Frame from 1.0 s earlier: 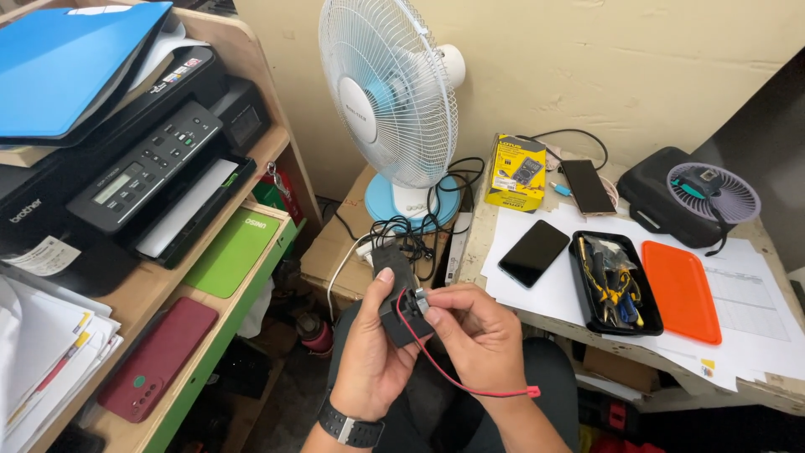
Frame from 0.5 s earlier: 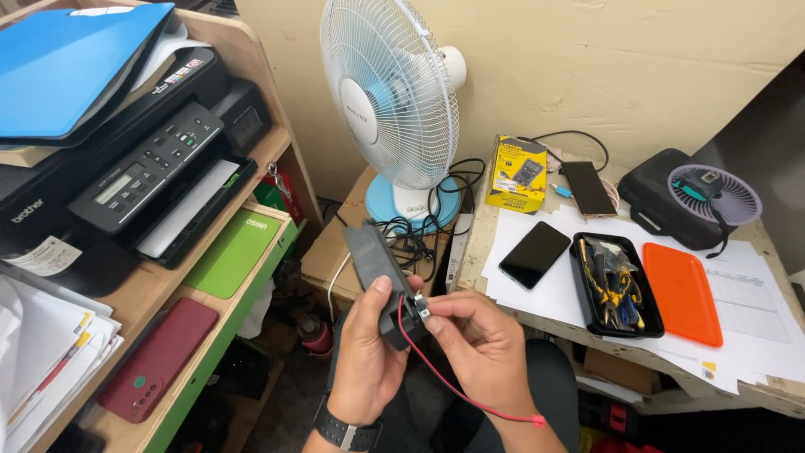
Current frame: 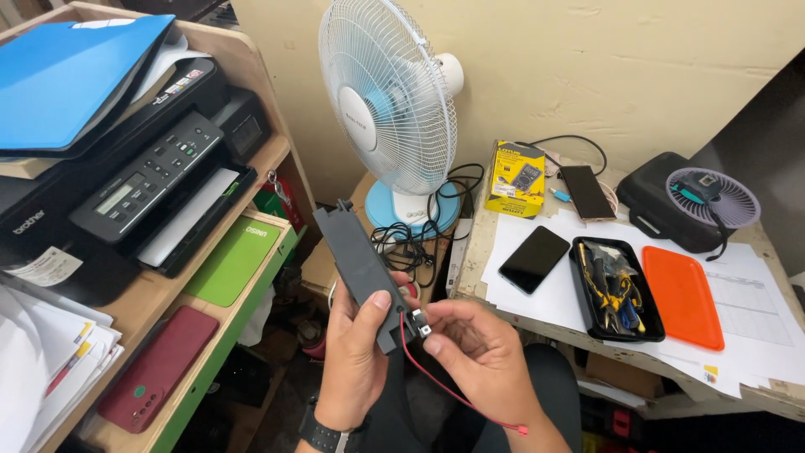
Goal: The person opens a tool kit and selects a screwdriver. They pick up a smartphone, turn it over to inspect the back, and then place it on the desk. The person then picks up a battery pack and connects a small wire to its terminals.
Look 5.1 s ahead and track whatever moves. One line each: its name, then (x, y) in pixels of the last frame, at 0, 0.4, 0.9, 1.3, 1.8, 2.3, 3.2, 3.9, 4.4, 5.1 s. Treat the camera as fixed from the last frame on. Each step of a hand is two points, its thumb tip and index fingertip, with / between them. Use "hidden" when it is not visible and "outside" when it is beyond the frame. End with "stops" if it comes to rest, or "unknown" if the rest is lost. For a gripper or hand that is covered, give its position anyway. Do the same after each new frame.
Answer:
black rectangular speaker module with red wire: (365, 274) (375, 276) (381, 281) (379, 279) (377, 278) (398, 274) (404, 273) (401, 266) (414, 268) (390, 270)
small silver-grey mounting bracket: (421, 325) (429, 333) (426, 346) (427, 340) (431, 332) (444, 327) (449, 337) (474, 338) stops
left hand: (385, 292)/(383, 263) (392, 296)/(389, 264) (393, 296)/(402, 278) (394, 297)/(397, 273) (397, 293)/(396, 269) (419, 315)/(415, 272) (442, 339)/(375, 253) (431, 340)/(370, 244) (424, 323)/(384, 246) (430, 312)/(406, 261)
right hand: (428, 340)/(428, 311) (423, 343)/(420, 319) (421, 349)/(419, 326) (427, 350)/(418, 320) (432, 345)/(423, 314) (442, 339)/(440, 307) (454, 345)/(450, 331) (479, 340)/(465, 316) (460, 319)/(448, 321) (425, 353)/(436, 301)

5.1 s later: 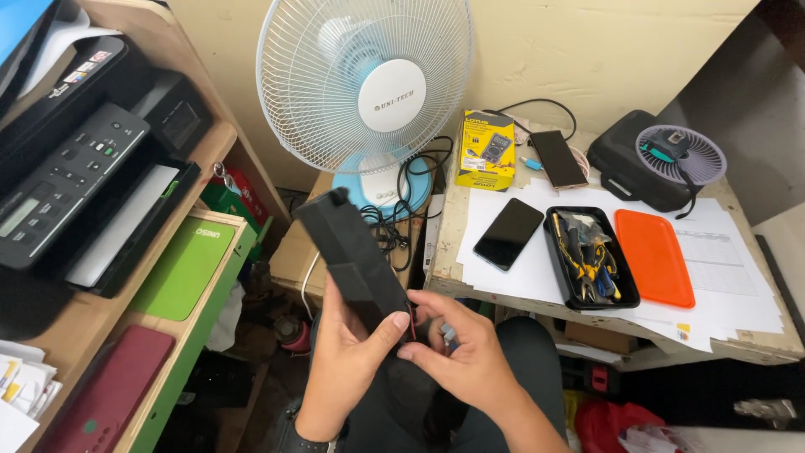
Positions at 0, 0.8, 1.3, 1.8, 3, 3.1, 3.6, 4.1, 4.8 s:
black rectangular speaker module with red wire: (356, 267) (359, 274) (364, 274) (389, 281) (425, 291) (426, 292) (432, 298) (365, 325) (164, 408)
small silver-grey mounting bracket: (448, 333) hidden hidden hidden hidden hidden hidden (400, 332) (232, 393)
left hand: (403, 311)/(372, 256) (401, 324)/(375, 269) (402, 332)/(385, 276) (414, 338)/(374, 265) (426, 345)/(403, 267) (426, 346)/(403, 267) (413, 340)/(373, 265) (342, 360)/(293, 312) outside
right hand: (403, 350)/(410, 295) (428, 321)/(415, 320) (429, 327)/(416, 334) (438, 312)/(430, 298) (439, 308)/(429, 284) (439, 308)/(429, 287) (472, 302)/(457, 323) (406, 317)/(388, 321) (227, 362)/(211, 385)

